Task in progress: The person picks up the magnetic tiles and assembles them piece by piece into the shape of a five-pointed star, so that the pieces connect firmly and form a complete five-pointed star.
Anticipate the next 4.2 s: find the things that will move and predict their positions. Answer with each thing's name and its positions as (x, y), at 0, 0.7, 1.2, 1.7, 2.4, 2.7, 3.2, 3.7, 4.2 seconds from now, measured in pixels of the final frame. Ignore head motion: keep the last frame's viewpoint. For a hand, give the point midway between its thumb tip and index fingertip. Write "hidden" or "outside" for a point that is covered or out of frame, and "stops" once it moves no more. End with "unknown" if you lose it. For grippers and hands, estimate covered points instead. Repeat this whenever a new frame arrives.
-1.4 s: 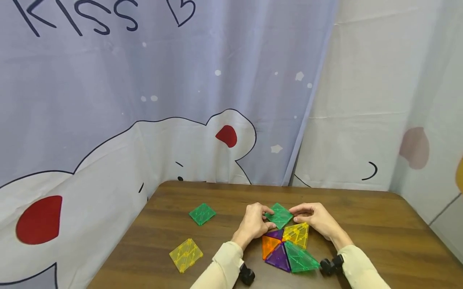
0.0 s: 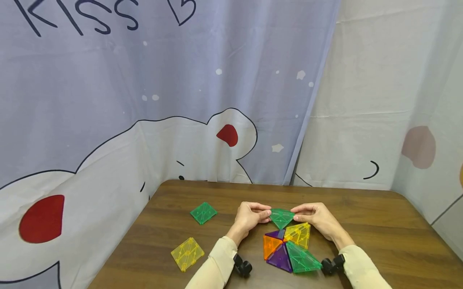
multicolored magnetic tile assembly: (289, 246) (289, 246) (287, 244) (289, 233) (284, 226) (284, 225) (289, 224) stops
green magnetic tile piece: (281, 218) (278, 217) (275, 213) (270, 217) (266, 219) (266, 218) (270, 216) stops
left hand: (267, 209) (266, 208) (261, 207) (256, 210) (253, 207) (255, 208) (238, 198) (201, 203) (212, 211)
right hand: (289, 212) (321, 238) (301, 252) (304, 228) (301, 214) (301, 213) (306, 211) (313, 202) (285, 194)

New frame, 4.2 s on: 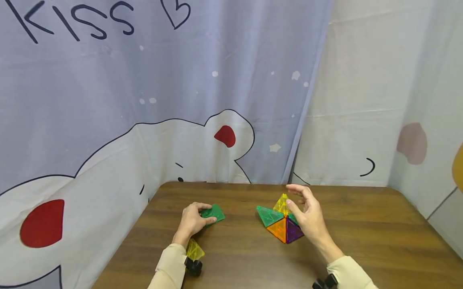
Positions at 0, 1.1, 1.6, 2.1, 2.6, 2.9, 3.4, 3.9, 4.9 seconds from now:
multicolored magnetic tile assembly: (285, 222) (285, 222) (285, 222) (285, 222) (285, 222) (285, 222) (285, 222) (282, 222) (275, 222)
green magnetic tile piece: (268, 216) (268, 216) (268, 216) (268, 216) (268, 216) (268, 216) (268, 216) (265, 213) (262, 207)
green magnetic tile piece: (213, 214) (236, 234) (238, 237) (238, 233) (239, 233) (239, 232) (240, 233) (244, 230) (255, 224)
left hand: (211, 211) (230, 229) (231, 234) (228, 229) (229, 223) (228, 223) (228, 223) (231, 222) (242, 217)
right hand: (283, 193) (244, 237) (243, 236) (246, 231) (246, 231) (254, 226) (307, 204) (302, 220) (296, 228)

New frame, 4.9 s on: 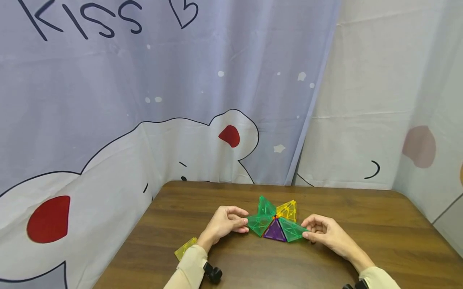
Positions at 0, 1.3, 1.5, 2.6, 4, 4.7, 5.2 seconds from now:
green magnetic tile piece: (265, 207) (275, 204) stops
yellow magnetic tile piece: (185, 250) (185, 250) (185, 250) (219, 252) (259, 260) (261, 255) (259, 253)
left hand: (246, 217) (235, 207) (220, 210) (216, 243) (238, 248) (236, 243) (232, 237)
right hand: (300, 229) (302, 224) (305, 216) (269, 219) (250, 250) (254, 240) (254, 239)

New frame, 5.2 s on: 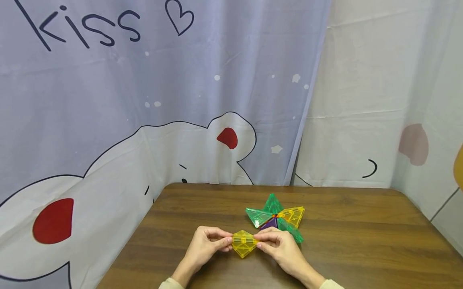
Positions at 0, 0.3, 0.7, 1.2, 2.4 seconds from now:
multicolored magnetic tile assembly: (279, 222) (279, 222) (279, 222) (279, 222) (271, 228)
yellow magnetic tile piece: (244, 243) (244, 243) (244, 243) (242, 243) (249, 232)
right hand: (252, 239) (252, 239) (252, 238) (290, 198) (288, 223)

